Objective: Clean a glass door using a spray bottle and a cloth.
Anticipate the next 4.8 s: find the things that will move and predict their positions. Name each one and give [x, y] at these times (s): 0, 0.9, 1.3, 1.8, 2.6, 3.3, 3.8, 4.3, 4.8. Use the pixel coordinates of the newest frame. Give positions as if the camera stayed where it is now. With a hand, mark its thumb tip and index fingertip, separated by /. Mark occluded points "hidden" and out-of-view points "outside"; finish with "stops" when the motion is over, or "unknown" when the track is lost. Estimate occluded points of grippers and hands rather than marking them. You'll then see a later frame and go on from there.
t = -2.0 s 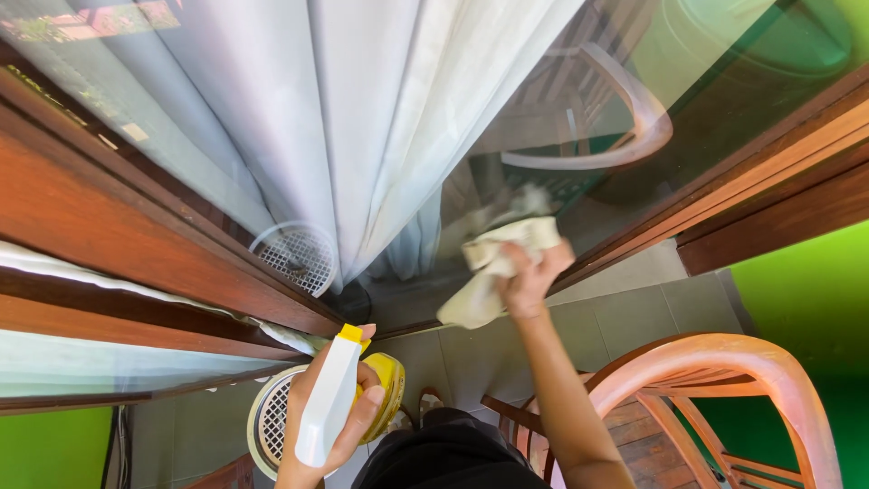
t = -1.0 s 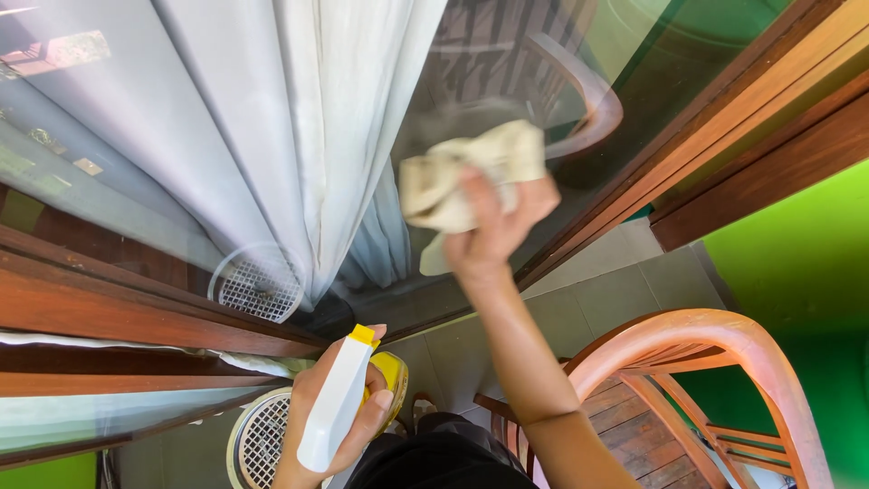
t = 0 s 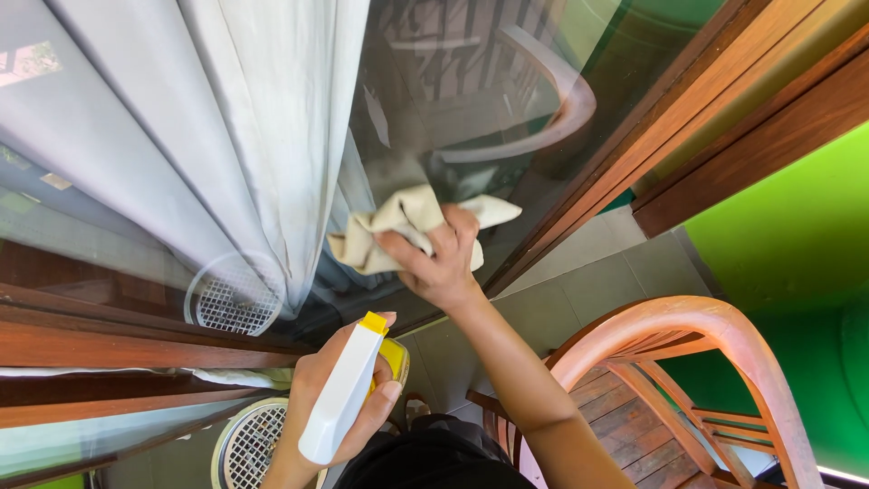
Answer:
white and yellow spray bottle: [350, 386] [400, 373] [420, 373] [407, 379] [355, 394] [345, 401] [355, 399] [343, 401] [340, 403]
cream cleaning cloth: [407, 228] [522, 227] [599, 163] [554, 202] [534, 201] [459, 239] [517, 185] [519, 222] [551, 194]
left hand: [395, 385]/[392, 319] [441, 377]/[440, 315] [462, 379]/[459, 319] [444, 383]/[446, 323] [397, 392]/[392, 330] [388, 397]/[383, 333] [397, 400]/[393, 334] [386, 397]/[379, 334] [381, 401]/[377, 338]
right hand: [396, 234]/[381, 230] [522, 236]/[552, 209] [593, 174]/[641, 129] [558, 200]/[588, 171] [523, 198]/[555, 183] [454, 251]/[458, 236] [508, 194]/[529, 174] [507, 233]/[550, 208] [550, 198]/[579, 177]

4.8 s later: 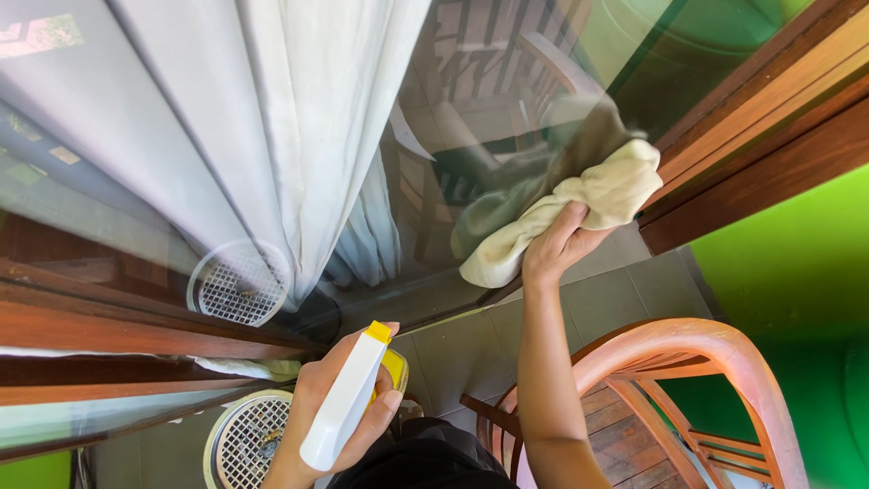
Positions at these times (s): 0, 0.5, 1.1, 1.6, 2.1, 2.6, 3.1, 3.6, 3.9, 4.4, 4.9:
white and yellow spray bottle: [353, 394] [334, 401] [322, 400] [310, 403] [257, 424] [224, 418] [196, 431] [179, 437] [168, 440] [123, 463] [97, 476]
cream cleaning cloth: [581, 202] [494, 203] [554, 222] [379, 261] [403, 209] [377, 267] [303, 238] [368, 211] [222, 249] [209, 252] [244, 309]
left hand: [395, 396]/[395, 331] [376, 400]/[375, 335] [366, 402]/[363, 337] [354, 404]/[346, 341] [301, 419]/[293, 363] [270, 414]/[259, 355] [243, 422]/[232, 362] [225, 427]/[212, 370] [217, 430]/[201, 372] [175, 451]/[153, 389] [148, 460]/[127, 400]
right hand: [580, 207]/[612, 188] [469, 224]/[487, 201] [554, 216]/[600, 209] [362, 267]/[358, 263] [395, 221]/[391, 207] [358, 274]/[351, 272] [285, 234]/[272, 235] [367, 238]/[355, 208] [208, 250]/[183, 239] [192, 247]/[181, 236] [231, 323]/[193, 322]

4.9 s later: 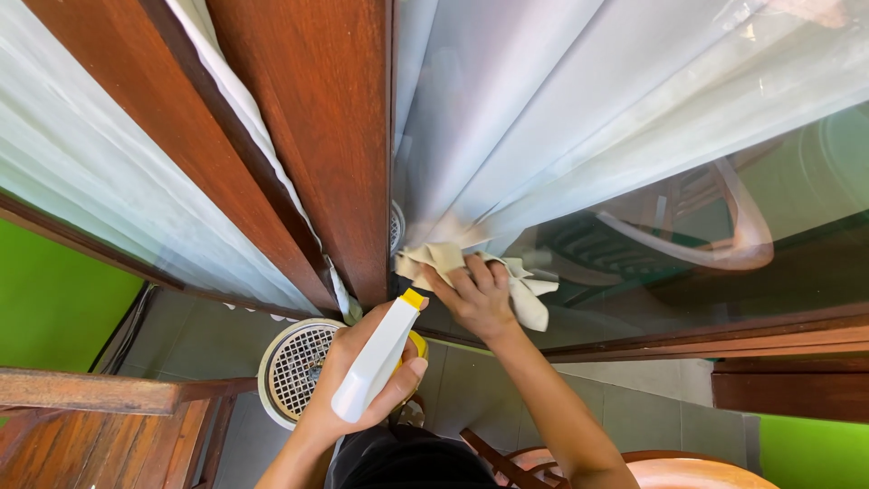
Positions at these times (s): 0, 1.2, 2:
white and yellow spray bottle: [379, 356] [405, 358] [459, 374]
cream cleaning cloth: [464, 272] [660, 275] [744, 304]
left hand: [419, 367]/[425, 309] [443, 370]/[455, 310] [492, 389]/[509, 332]
right hand: [442, 276]/[425, 260] [655, 255]/[674, 263] [741, 279]/[778, 295]

